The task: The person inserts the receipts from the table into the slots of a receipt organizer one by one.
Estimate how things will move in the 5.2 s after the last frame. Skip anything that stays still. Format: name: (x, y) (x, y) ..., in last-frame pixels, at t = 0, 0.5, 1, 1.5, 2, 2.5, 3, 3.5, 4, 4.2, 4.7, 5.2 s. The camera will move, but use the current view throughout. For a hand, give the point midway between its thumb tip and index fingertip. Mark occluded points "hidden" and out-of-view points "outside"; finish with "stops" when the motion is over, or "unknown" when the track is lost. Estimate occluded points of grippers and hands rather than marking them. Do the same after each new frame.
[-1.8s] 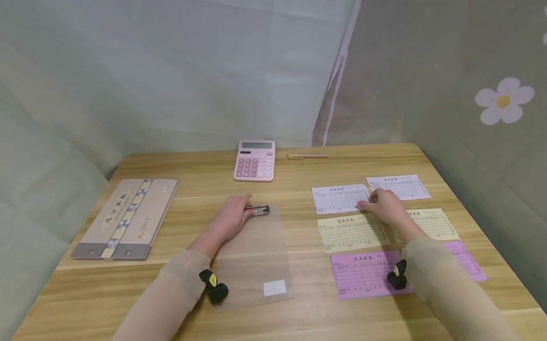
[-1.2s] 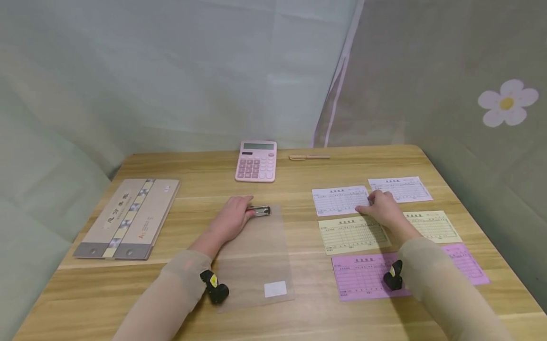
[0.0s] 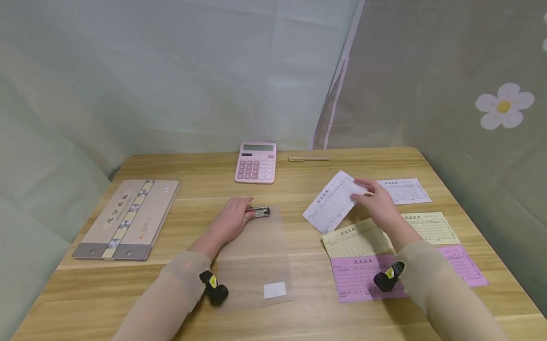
white receipt: (334, 202) (325, 194) (291, 231) (256, 250) (249, 246) (252, 240) (253, 239) (254, 233) (254, 232) (253, 231) (252, 234) (255, 223)
right hand: (344, 188) (328, 181) (302, 216) (270, 245) (261, 240) (263, 239) (266, 238) stops

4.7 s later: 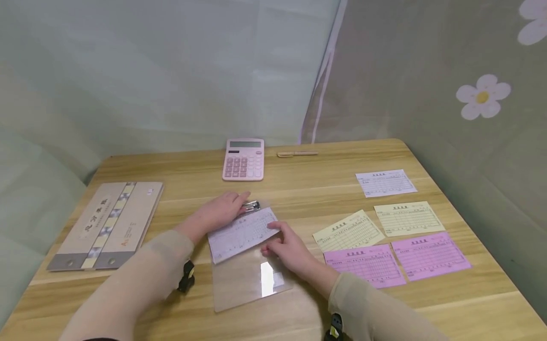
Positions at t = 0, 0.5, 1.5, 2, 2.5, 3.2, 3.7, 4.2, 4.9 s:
white receipt: (244, 234) (246, 222) stops
right hand: (258, 235) (258, 233) (261, 234) (260, 232) (259, 230) (269, 226) (305, 214) (346, 214) (352, 220)

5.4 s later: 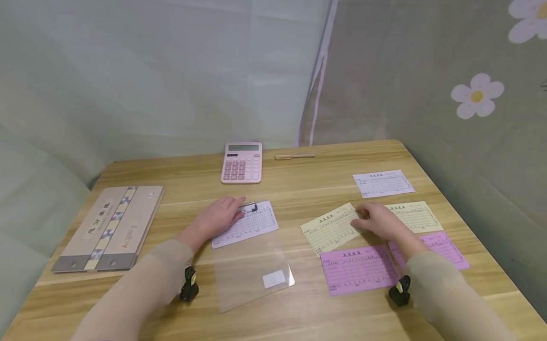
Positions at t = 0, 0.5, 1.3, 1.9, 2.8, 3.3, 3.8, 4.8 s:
yellow receipt: (333, 228) (331, 228) (334, 225) (330, 219) (307, 209) (275, 226) (257, 238) (241, 233)
right hand: (345, 216) (345, 217) (346, 208) (344, 202) (324, 188) (291, 202) (270, 214) (258, 223)

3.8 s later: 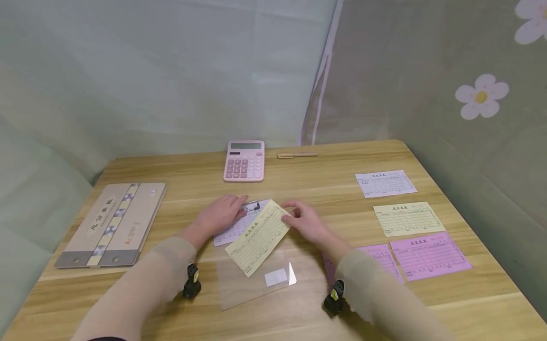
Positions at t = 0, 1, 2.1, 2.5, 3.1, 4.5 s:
yellow receipt: (260, 237) (245, 232) (247, 229) (247, 228) (247, 224) (250, 221)
right hand: (272, 212) (260, 221) (260, 223) (260, 222) (262, 222) (267, 213)

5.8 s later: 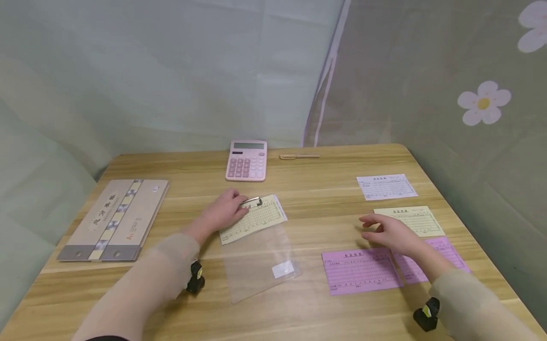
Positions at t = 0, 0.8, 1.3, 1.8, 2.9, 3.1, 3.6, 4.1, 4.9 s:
pink receipt: (362, 271) (361, 271) (354, 263) (353, 260) (349, 247) (348, 241) (343, 238) (344, 231) (339, 218)
right hand: (352, 228) (362, 249) (357, 246) (358, 245) (353, 235) (354, 229) (354, 225) (355, 217) (350, 200)

